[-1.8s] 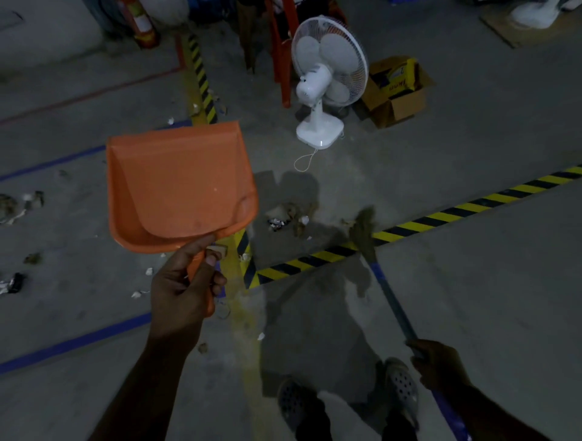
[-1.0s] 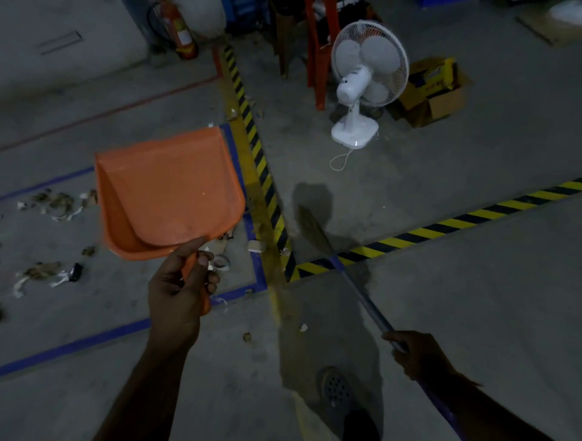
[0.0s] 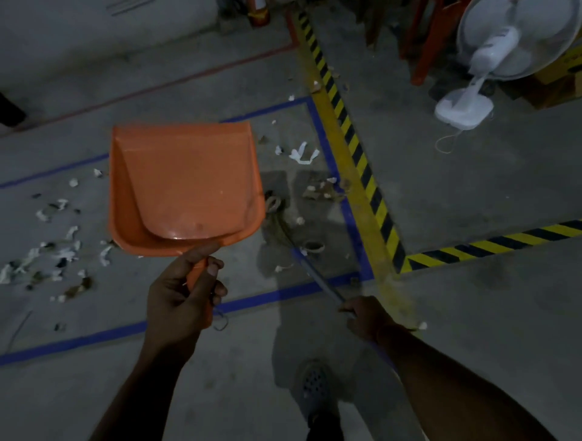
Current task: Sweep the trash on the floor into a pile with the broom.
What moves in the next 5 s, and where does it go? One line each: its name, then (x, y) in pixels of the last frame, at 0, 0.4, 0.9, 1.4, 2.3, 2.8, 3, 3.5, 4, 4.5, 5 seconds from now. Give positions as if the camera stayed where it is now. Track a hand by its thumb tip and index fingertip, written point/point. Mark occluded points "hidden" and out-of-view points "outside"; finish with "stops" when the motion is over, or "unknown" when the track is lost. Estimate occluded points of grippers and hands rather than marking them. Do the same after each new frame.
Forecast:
orange plastic dustpan: (186, 191) (128, 182) (93, 320) (24, 320) outside outside outside outside outside (94, 162) outside
grass broom with blue and grey handle: (335, 295) (331, 312) outside outside outside outside outside (100, 418) (281, 315) (268, 270) (167, 283)
left hand: (211, 266)/(217, 249) (155, 258)/(163, 244) (113, 408)/(124, 387) (38, 403)/(57, 377) outside outside outside outside (13, 258)/(20, 241) (108, 216)/(115, 204) outside
right hand: (346, 322)/(342, 308) (347, 360)/(340, 342) outside outside outside outside outside outside (274, 348)/(280, 334) (276, 306)/(276, 296) (175, 315)/(174, 303)

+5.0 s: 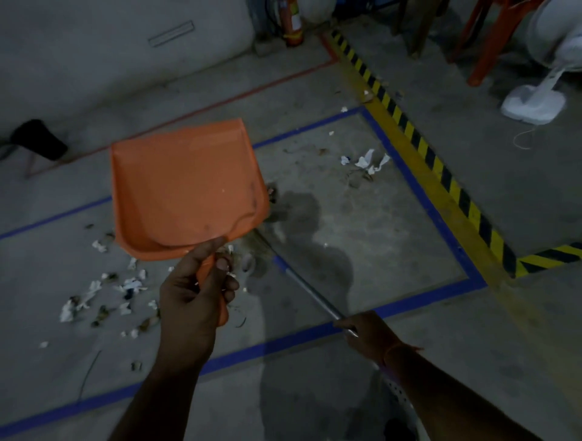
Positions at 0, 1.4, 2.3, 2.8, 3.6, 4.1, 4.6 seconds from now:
orange plastic dustpan: (189, 193) (340, 53) (319, 60) (312, 68) (302, 47) outside outside
grass broom with blue and grey handle: (326, 304) (445, 207) (432, 178) (398, 192) (366, 175) (438, 97) (476, 49)
left hand: (223, 261)/(224, 240) (360, 125)/(360, 109) (332, 104)/(334, 96) (328, 111)/(327, 102) (320, 88)/(320, 81) (358, 24)/(360, 14) outside
right hand: (349, 340)/(339, 326) (465, 243)/(455, 228) (424, 188)/(424, 175) (414, 208)/(405, 189) (385, 188)/(374, 171) (448, 108)/(445, 98) (480, 54)/(476, 49)

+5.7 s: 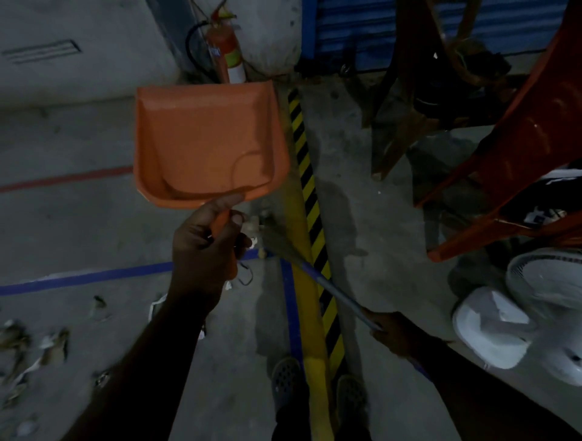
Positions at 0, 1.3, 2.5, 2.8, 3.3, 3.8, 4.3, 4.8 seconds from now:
orange plastic dustpan: (211, 147) (114, 143) (12, 150) (8, 114) outside outside outside outside
grass broom with blue and grey handle: (344, 298) (337, 287) (244, 256) (242, 226) (225, 230) (169, 248) (253, 285) (212, 409)
left hand: (235, 217)/(241, 199) (170, 211)/(167, 192) (83, 213)/(79, 193) (80, 177)/(78, 159) (49, 166)/(41, 152) outside outside outside
right hand: (372, 329)/(367, 303) (364, 309)/(355, 284) (268, 268)/(261, 251) (264, 242)/(257, 226) (241, 235)/(232, 225) (193, 253)/(177, 243) (277, 305)/(263, 302) (247, 428)/(245, 435)

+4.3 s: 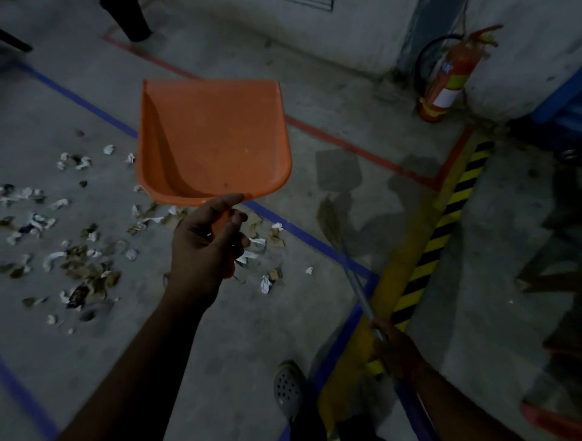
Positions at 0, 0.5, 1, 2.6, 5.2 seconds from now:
orange plastic dustpan: (214, 145) (103, 282) outside outside outside
grass broom with blue and grey handle: (366, 307) (278, 375) (297, 436) (115, 321) outside
left hand: (237, 217)/(240, 199) (140, 360)/(145, 335) outside outside outside
right hand: (376, 341)/(368, 330) (293, 415)/(287, 418) outside (108, 351)/(104, 351) outside

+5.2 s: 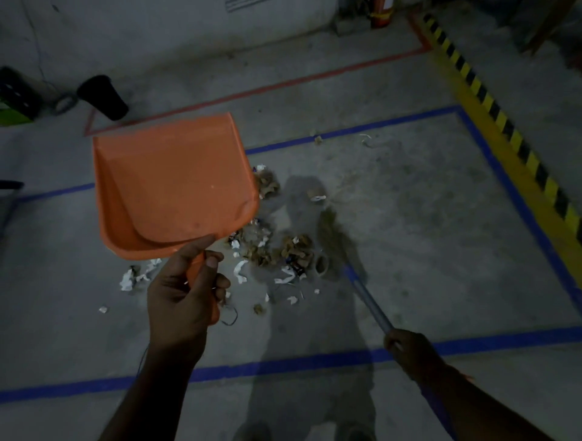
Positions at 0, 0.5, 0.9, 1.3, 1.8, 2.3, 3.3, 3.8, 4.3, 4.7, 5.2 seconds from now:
orange plastic dustpan: (176, 189) (113, 240) (44, 322) outside outside outside outside (103, 131) (192, 82) (214, 67) (222, 20)
grass broom with blue and grey handle: (378, 315) (356, 377) outside (214, 417) (183, 422) outside (267, 352) (303, 295) (372, 238) (329, 223) (370, 156)
left hand: (212, 260)/(214, 241) (147, 311)/(152, 290) (63, 394)/(70, 375) outside outside outside outside (148, 198)/(147, 181) (223, 142)/(222, 125) (233, 117)/(234, 104) (246, 68)/(245, 55)
right hand: (394, 348)/(390, 350) (359, 414)/(354, 409) outside outside outside outside (271, 384)/(259, 377) (310, 320)/(300, 316) (380, 257)/(370, 255) (346, 241)/(337, 241) (382, 177)/(374, 174)

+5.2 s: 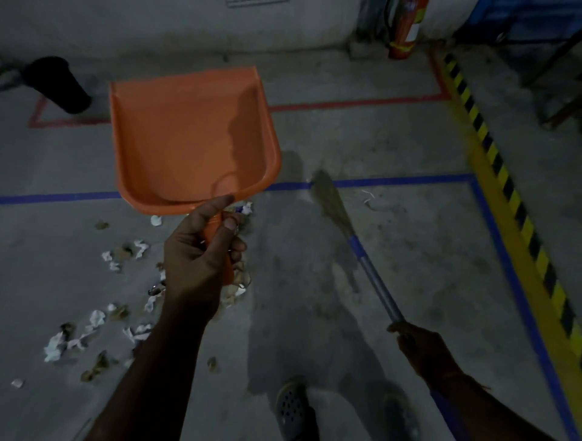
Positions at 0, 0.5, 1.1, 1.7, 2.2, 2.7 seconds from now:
orange plastic dustpan: (195, 144) (271, 167) (246, 227) (103, 376) hidden hidden
grass broom with blue and grey handle: (388, 300) (440, 274) (356, 259) (352, 277) (344, 370) (310, 426)
left hand: (230, 222)/(230, 201) (306, 228)/(302, 211) (288, 275)/(281, 257) (202, 415)/(185, 388) unknown
right hand: (402, 340)/(391, 332) (460, 303)/(449, 300) (375, 273)/(367, 274) (385, 302)/(372, 298) (372, 392)/(357, 392) outside

